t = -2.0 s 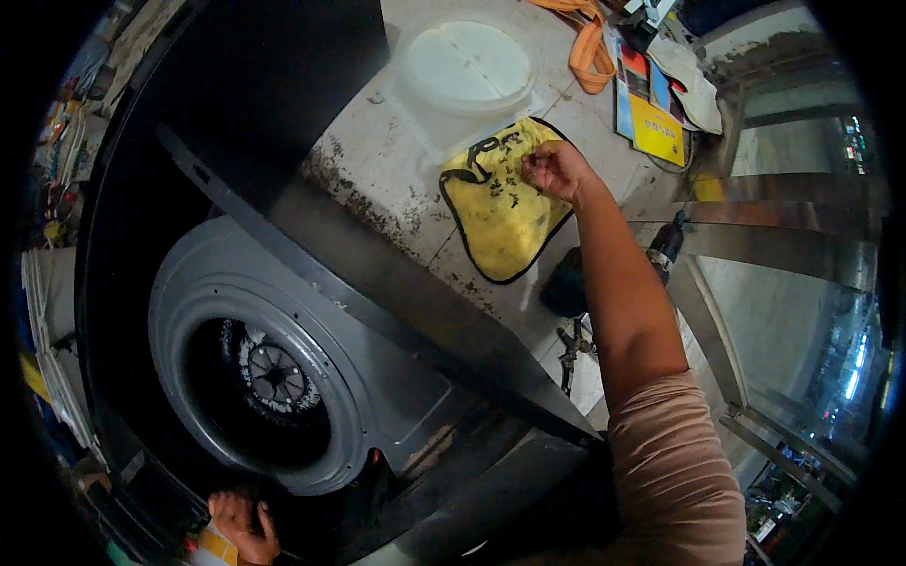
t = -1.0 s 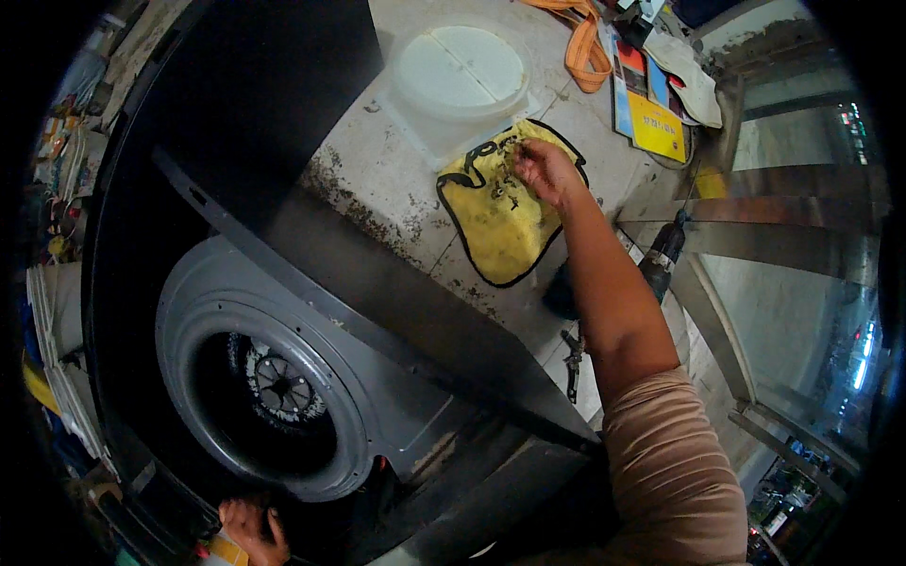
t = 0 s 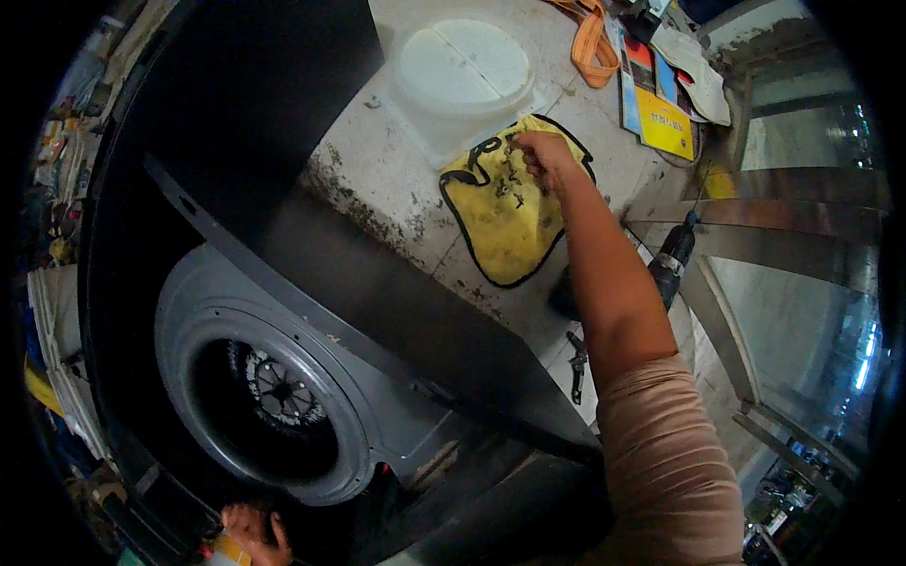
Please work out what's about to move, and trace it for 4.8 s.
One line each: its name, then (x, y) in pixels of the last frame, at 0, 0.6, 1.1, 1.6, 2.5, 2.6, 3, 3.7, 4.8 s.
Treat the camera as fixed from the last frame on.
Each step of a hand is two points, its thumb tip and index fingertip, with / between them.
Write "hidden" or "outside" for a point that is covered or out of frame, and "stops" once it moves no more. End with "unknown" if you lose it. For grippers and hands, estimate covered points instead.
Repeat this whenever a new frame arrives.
cordless drill with blue battery: (667, 269) (667, 269) (667, 269) (667, 269) (667, 269) (667, 269) (667, 269) (718, 348) outside
left hand: (275, 519)/(267, 508) (274, 520)/(265, 507) (274, 521)/(266, 510) (282, 509)/(275, 498) (356, 523)/(379, 518) (340, 524)/(360, 519) (289, 529)/(305, 526) (272, 531)/(288, 520) (300, 513)/(321, 513)
right hand: (518, 140)/(521, 147) (540, 137)/(532, 140) (524, 135)/(526, 133) (614, 64)/(592, 66) outside outside (632, 332)/(667, 303) (686, 326)/(682, 305) (594, 565)/(600, 540)

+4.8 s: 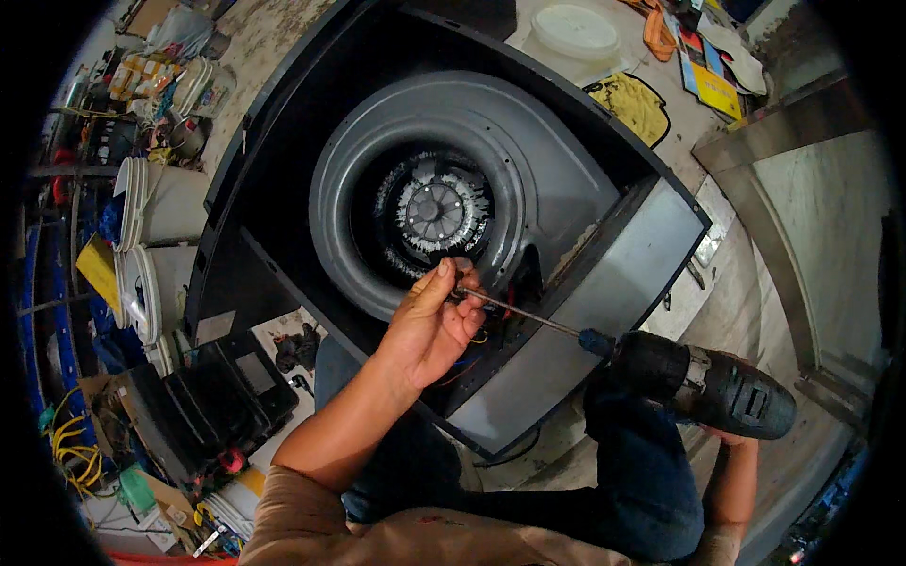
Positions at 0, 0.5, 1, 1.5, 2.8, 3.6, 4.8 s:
cordless drill with blue battery: (708, 386) (708, 384) (726, 369) (755, 356) (709, 426) (701, 405) (676, 371)
gray metal fan inlet ring: (420, 212) (420, 212) (420, 212) (421, 210) (447, 190) (440, 198) (439, 197)
small dark screw: (462, 289) (479, 279) (513, 234) (570, 190) (507, 216) (522, 239) (507, 234)
left hand: (441, 262)/(461, 266) (452, 261)/(469, 264) (414, 219)/(461, 233) (471, 287)/(457, 272) (526, 241)/(498, 237) stops
right hand: (703, 397)/(705, 368) (701, 401)/(705, 359) (718, 408)/(742, 367) (735, 399)/(756, 358) (705, 455)/(727, 413) (699, 417)/(715, 381) (693, 392)/(707, 354)

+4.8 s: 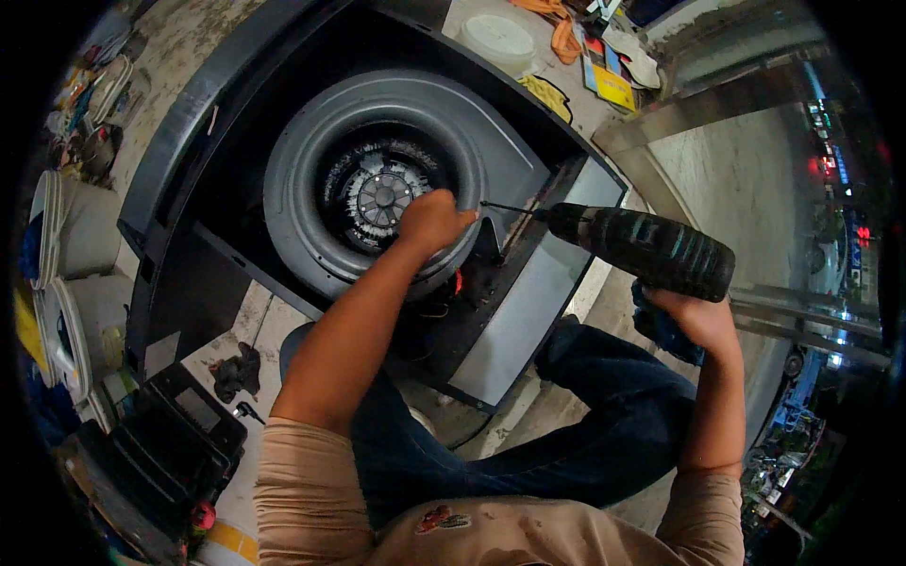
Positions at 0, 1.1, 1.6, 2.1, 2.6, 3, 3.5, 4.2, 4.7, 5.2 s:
cordless drill with blue battery: (654, 252) (608, 157) (605, 158) (616, 166) (614, 169) (615, 169) (610, 179) (656, 232) (619, 250) (619, 259)
gray metal fan inlet ring: (385, 188) (384, 191) (377, 197) (379, 195) (378, 198) (380, 196) (379, 197) (378, 207) stops
small dark screw: (483, 202) (470, 212) (465, 217) (473, 212) (471, 212) (473, 211) (473, 210) hidden hidden hidden
small dark screw: hidden hidden hidden hidden hidden hidden hidden (339, 213) (346, 221) (326, 233)
left hand: (477, 217)/(446, 217) (410, 256)/(393, 231) (394, 289)/(382, 264) (395, 290)/(381, 267) (395, 290)/(381, 264) (395, 290)/(381, 265) (396, 283)/(379, 262) (337, 215)/(354, 213) (306, 228)/(330, 219) (301, 234)/(325, 216)
right hand: (650, 295)/(652, 267) (638, 208)/(620, 172) (640, 217)/(621, 185) (644, 225)/(622, 193) (638, 223)/(619, 189) (640, 225)/(621, 189) (646, 228)/(634, 185) (651, 305)/(646, 255) (622, 321)/(612, 277) (619, 335)/(608, 281)

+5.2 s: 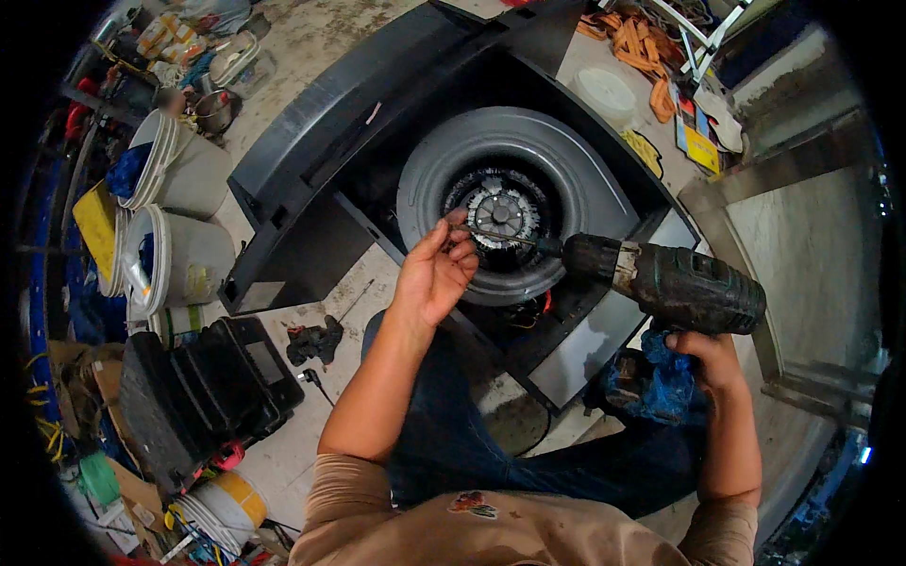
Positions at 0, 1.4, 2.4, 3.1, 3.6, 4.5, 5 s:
cordless drill with blue battery: (682, 289) (677, 304) (539, 279) (520, 273) (494, 283) (466, 267) (517, 284)
left hand: (439, 222)/(460, 213) (430, 252)/(447, 235) stops
right hand: (674, 350)/(672, 307) (667, 357)/(666, 323) (560, 321)/(564, 289) (543, 311)/(555, 283) (529, 304)/(535, 283) (508, 280)/(513, 262) (558, 296)/(559, 264)

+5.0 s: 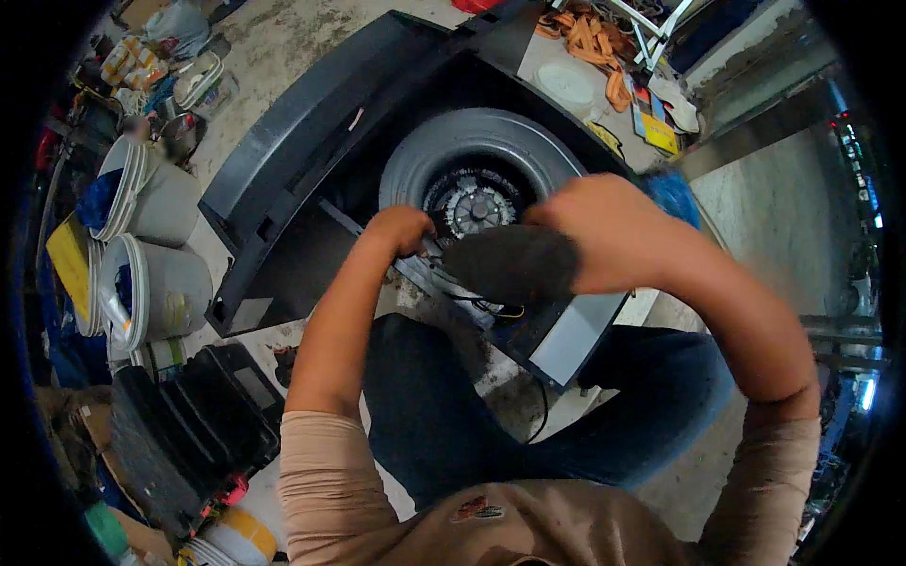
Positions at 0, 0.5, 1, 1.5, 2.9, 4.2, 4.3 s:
cordless drill with blue battery: (518, 263) (671, 233) (663, 245) (662, 243) (662, 229) (556, 69) (554, 68)
small dark screw: hidden (433, 187) (450, 193) (450, 192) (428, 143) (449, 125) (448, 125)
left hand: (416, 255)/(431, 236) (425, 191)/(434, 187) (439, 189)/(447, 192) (439, 188)/(446, 192) (578, 166)/(600, 177) (411, 202)/(398, 203) (410, 203)/(397, 203)
right hand: (558, 269)/(553, 240) (664, 280)/(658, 248) (660, 297)/(652, 265) (659, 293)/(652, 265) (649, 283)/(635, 250) (575, 109)/(558, 88) (572, 107)/(555, 87)

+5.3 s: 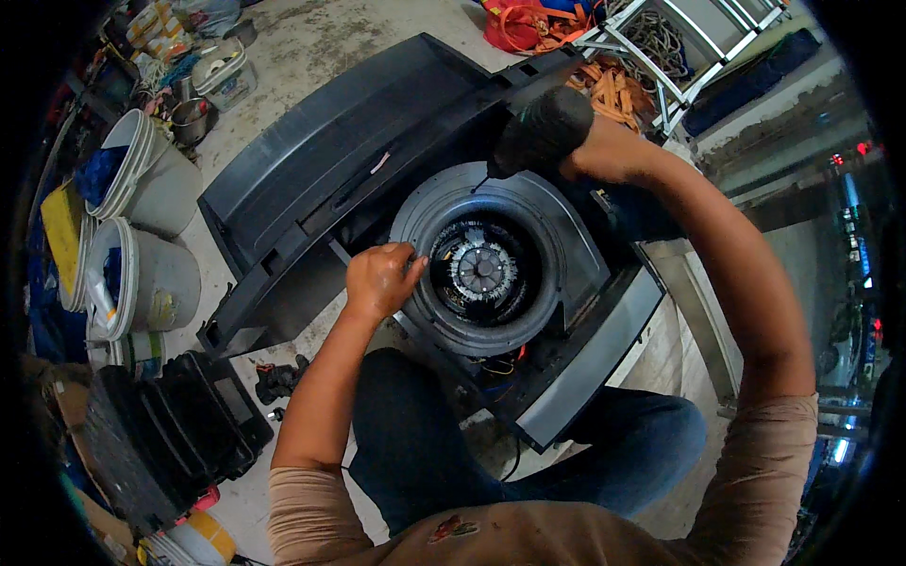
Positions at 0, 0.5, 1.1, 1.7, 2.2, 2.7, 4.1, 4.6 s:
cordless drill with blue battery: (548, 130) (537, 124) (528, 145) (672, 324) (657, 335) (646, 336) (664, 323) (581, 222)
small dark screw: hidden hidden hidden hidden (432, 268) (432, 280) (450, 234) (420, 251)
left hand: (423, 261)/(409, 260) (424, 261)/(409, 260) (423, 260)/(407, 259) (398, 247)/(403, 227) (418, 276)/(424, 265) (415, 274)/(421, 274) (345, 254)/(367, 261) (389, 228)/(384, 232)
right hand: (573, 175)/(551, 148) (562, 166)/(559, 149) (565, 171)/(556, 149) (662, 376)/(652, 335) (648, 385)/(643, 353) (638, 388)/(633, 358) (646, 374)/(643, 345) (589, 274)/(578, 241)

